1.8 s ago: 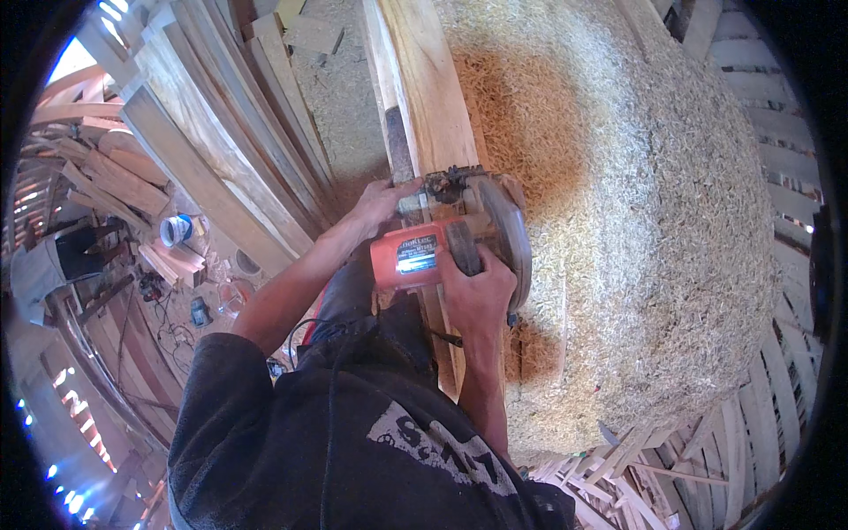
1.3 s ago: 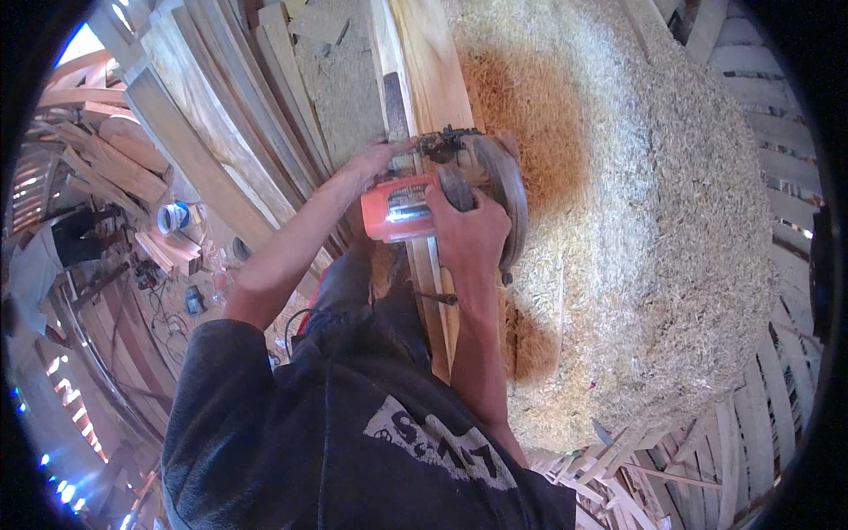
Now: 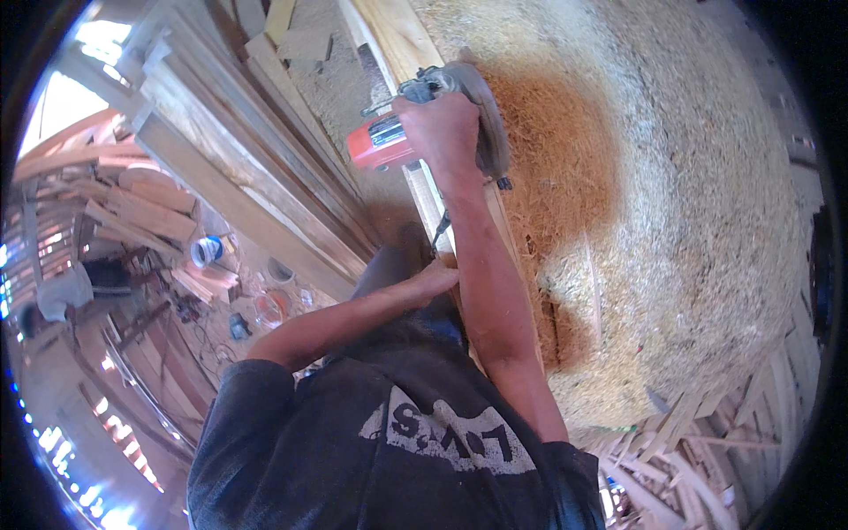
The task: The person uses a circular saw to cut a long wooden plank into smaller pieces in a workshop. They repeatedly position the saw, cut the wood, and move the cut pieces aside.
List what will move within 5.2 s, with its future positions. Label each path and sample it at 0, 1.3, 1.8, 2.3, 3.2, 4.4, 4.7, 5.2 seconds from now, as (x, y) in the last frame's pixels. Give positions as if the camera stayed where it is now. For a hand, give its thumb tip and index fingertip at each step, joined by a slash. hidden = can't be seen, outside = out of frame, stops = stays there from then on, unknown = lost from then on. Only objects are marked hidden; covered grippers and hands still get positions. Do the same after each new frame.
red circular saw: (435, 127) (435, 103) (426, 82) (398, 73) (396, 52) (385, 42) (379, 39) (379, 30)
left hand: (478, 272)/(484, 262) (480, 270)/(449, 275) (472, 269)/(486, 266) (461, 243)/(466, 236) (470, 248)/(455, 232) (479, 252)/(439, 235) stops
right hand: (402, 102)/(423, 117) (384, 80)/(380, 82) (379, 58)/(388, 68) (364, 47)/(383, 59) (368, 26)/(390, 37) (369, 12)/(381, 17) (359, 11)/(373, 28) (357, 0)/(373, 9)

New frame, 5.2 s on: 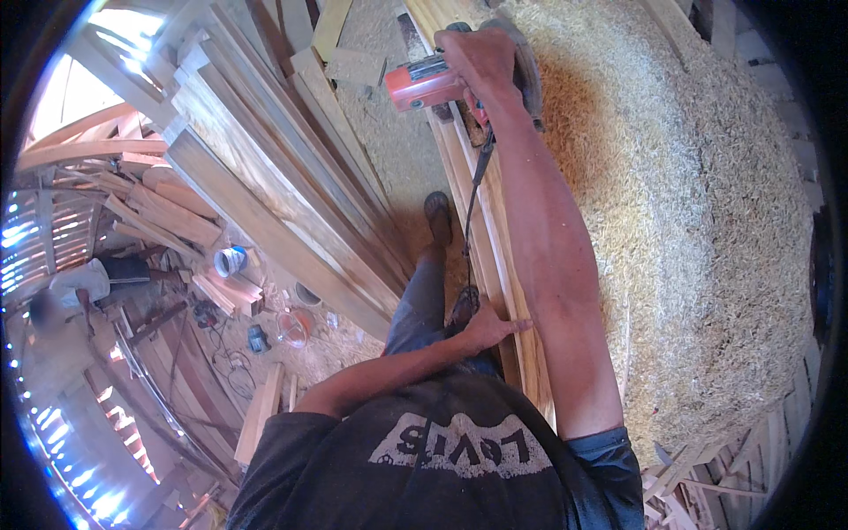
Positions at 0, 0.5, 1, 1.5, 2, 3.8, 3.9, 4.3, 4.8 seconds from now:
red circular saw: (461, 77) (457, 69) (457, 67) (460, 77) (459, 74) (451, 65) (449, 65) (445, 64) (443, 53)
left hand: (530, 324)/(482, 293) (531, 325)/(480, 294) (500, 329)/(489, 302) (420, 57)/(430, 71) (420, 58)/(422, 71) (403, 39)/(412, 60) (402, 40)/(411, 60) (396, 41)/(404, 59) (402, 26)/(409, 44)
right hand: (441, 38)/(455, 49) (439, 29)/(455, 42) (439, 31)/(450, 39) (435, 46)/(451, 56) (431, 48)/(448, 52) (397, 27)/(428, 30) (396, 26)/(427, 29) (395, 20)/(420, 29) (389, 20)/(421, 24)

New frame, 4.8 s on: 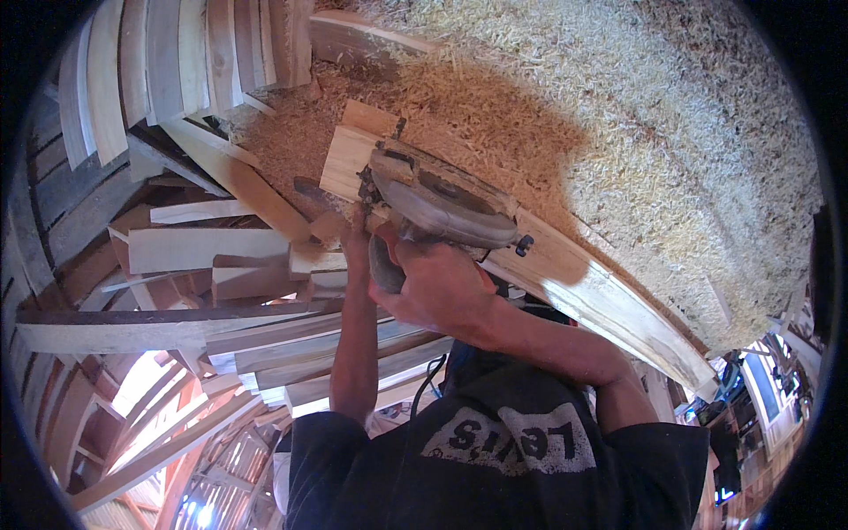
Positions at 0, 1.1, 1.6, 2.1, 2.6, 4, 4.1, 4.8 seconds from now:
red circular saw: (431, 216) (412, 207) (406, 203) (402, 201) (399, 198) (409, 235) (428, 250) (679, 381)
left hand: (354, 203)/(376, 202) (340, 198)/(364, 199) (336, 198)/(356, 206) (333, 198)/(354, 206) (330, 200)/(355, 203) (304, 251)/(297, 232) (314, 269)/(307, 249) (625, 462)/(629, 412)
right hand: (384, 291)/(398, 242) (366, 281)/(375, 232) (356, 276)/(364, 225) (360, 275)/(363, 223) (349, 261)/(352, 215) (451, 306)/(444, 277) (474, 325)/(468, 296) (648, 437)/(650, 425)

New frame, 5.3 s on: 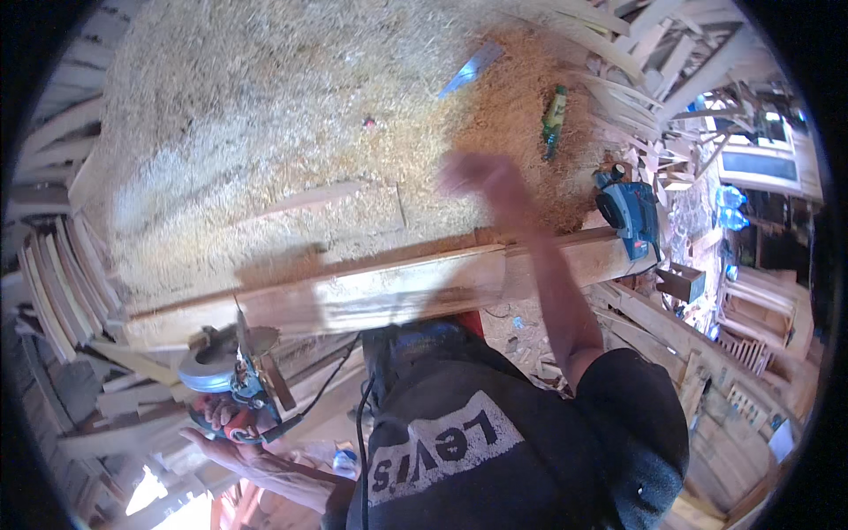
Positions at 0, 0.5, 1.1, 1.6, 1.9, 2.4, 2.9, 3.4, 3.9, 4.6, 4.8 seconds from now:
red circular saw: (232, 382) (212, 392) (195, 368) (212, 383) (219, 390) (229, 403) (234, 394) (227, 389) (223, 392) (240, 380) (267, 290)
green plastic bottle: (554, 119) (569, 110) (274, 182) (209, 301) (211, 309) (168, 315) (169, 363) (167, 343) (535, 103) (553, 157) (553, 157)
left hand: (175, 429)/(199, 419) (173, 463)/(180, 429) (154, 422)/(170, 407) (174, 438)/(186, 422) (180, 444)/(193, 428) (188, 452)/(201, 435) (194, 448)/(208, 434) (191, 446)/(207, 437) (183, 451)/(209, 452) (137, 384)/(212, 326) (118, 280)/(235, 186)
right hand: (465, 183)/(456, 181) (547, 120)/(553, 118) (335, 151)/(294, 126) (213, 224)/(212, 232) (208, 227)/(206, 235) (153, 233)/(158, 241) (131, 313)/(130, 301) (162, 281)/(142, 288) (515, 132)/(531, 119) (186, 299)/(191, 243) (138, 255)/(160, 176)

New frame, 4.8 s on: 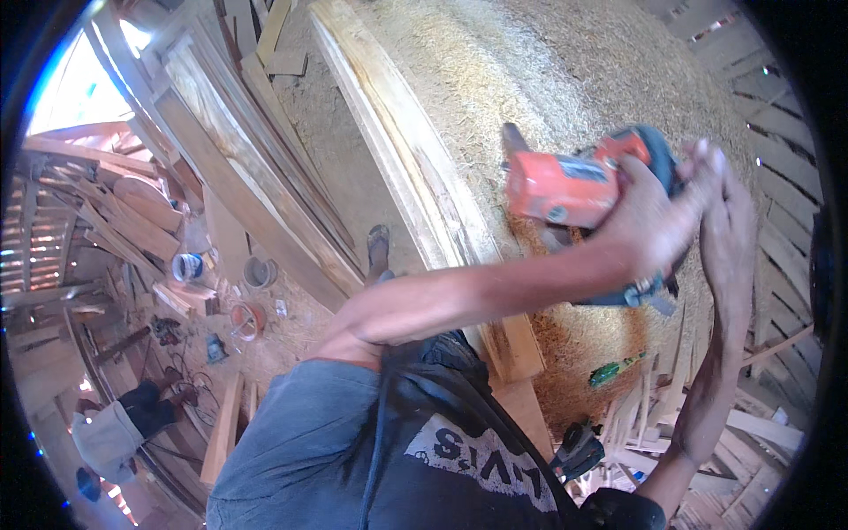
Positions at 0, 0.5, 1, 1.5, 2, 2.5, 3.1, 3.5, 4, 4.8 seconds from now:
red circular saw: (603, 199) (644, 314) (613, 428) (590, 364) (571, 361) (571, 278) (525, 90) (459, 80) (415, 109) (411, 158)
long pale wooden plank: (431, 192) (431, 192) (431, 192) (418, 160) (433, 174) (428, 170) (407, 133) (435, 231) stops
left hand: (731, 173)/(659, 178) (637, 461)/(662, 391) (469, 276)/(502, 244) (393, 52)/(340, 56) (404, 64)/(353, 56) (416, 57)/(370, 42) (368, 15)/(349, 16) (365, 29)/(343, 23) (368, 104)/(354, 115) (372, 127)/(370, 131)
right hand: (711, 163)/(704, 158) (713, 324)/(702, 315) (654, 427)/(655, 425) (621, 381)/(616, 394) (612, 397)/(606, 402) (603, 296)/(622, 302) (547, 69)/(582, 92) (465, 89)/(492, 76) (398, 132)/(418, 100) (381, 133)/(409, 108)

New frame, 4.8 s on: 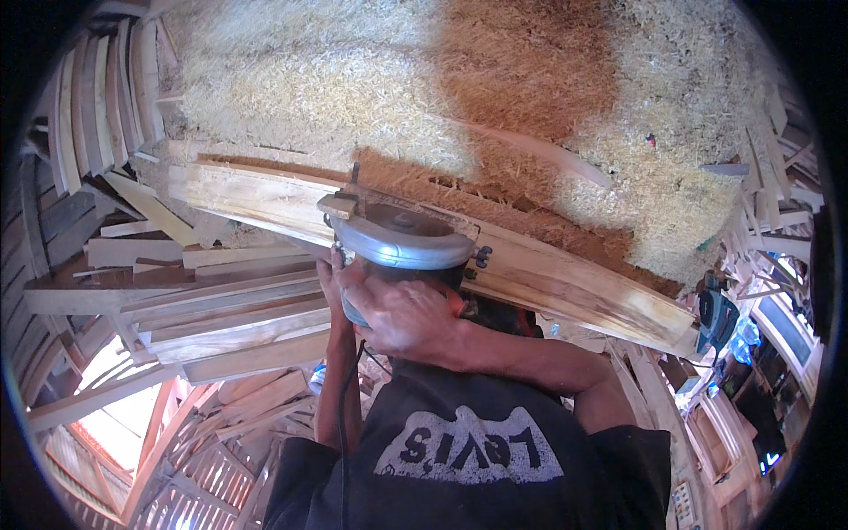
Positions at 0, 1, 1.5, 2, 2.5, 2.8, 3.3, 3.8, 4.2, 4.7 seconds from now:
red circular saw: (398, 254) (374, 242) (355, 225) (296, 221) (256, 224) (240, 223) (218, 216) (215, 205) (218, 197) (234, 198)
left hand: (334, 247)/(336, 241) (322, 238)/(322, 232) (301, 227)/(278, 234) (248, 209)/(234, 199) (225, 182)/(203, 172) (231, 183)/(204, 173) (242, 215)/(200, 176) (238, 206)/(194, 181) (232, 207)/(194, 182) (217, 208)/(204, 191)
right hand: (363, 321)/(350, 269) (341, 300)/(329, 256) (313, 287)/(304, 246) (278, 273)/(267, 236) (258, 250)/(243, 218) (245, 242)/(233, 210) (218, 237)/(207, 211) (209, 244)/(199, 209) (200, 248)/(195, 214) (190, 243)/(185, 210)

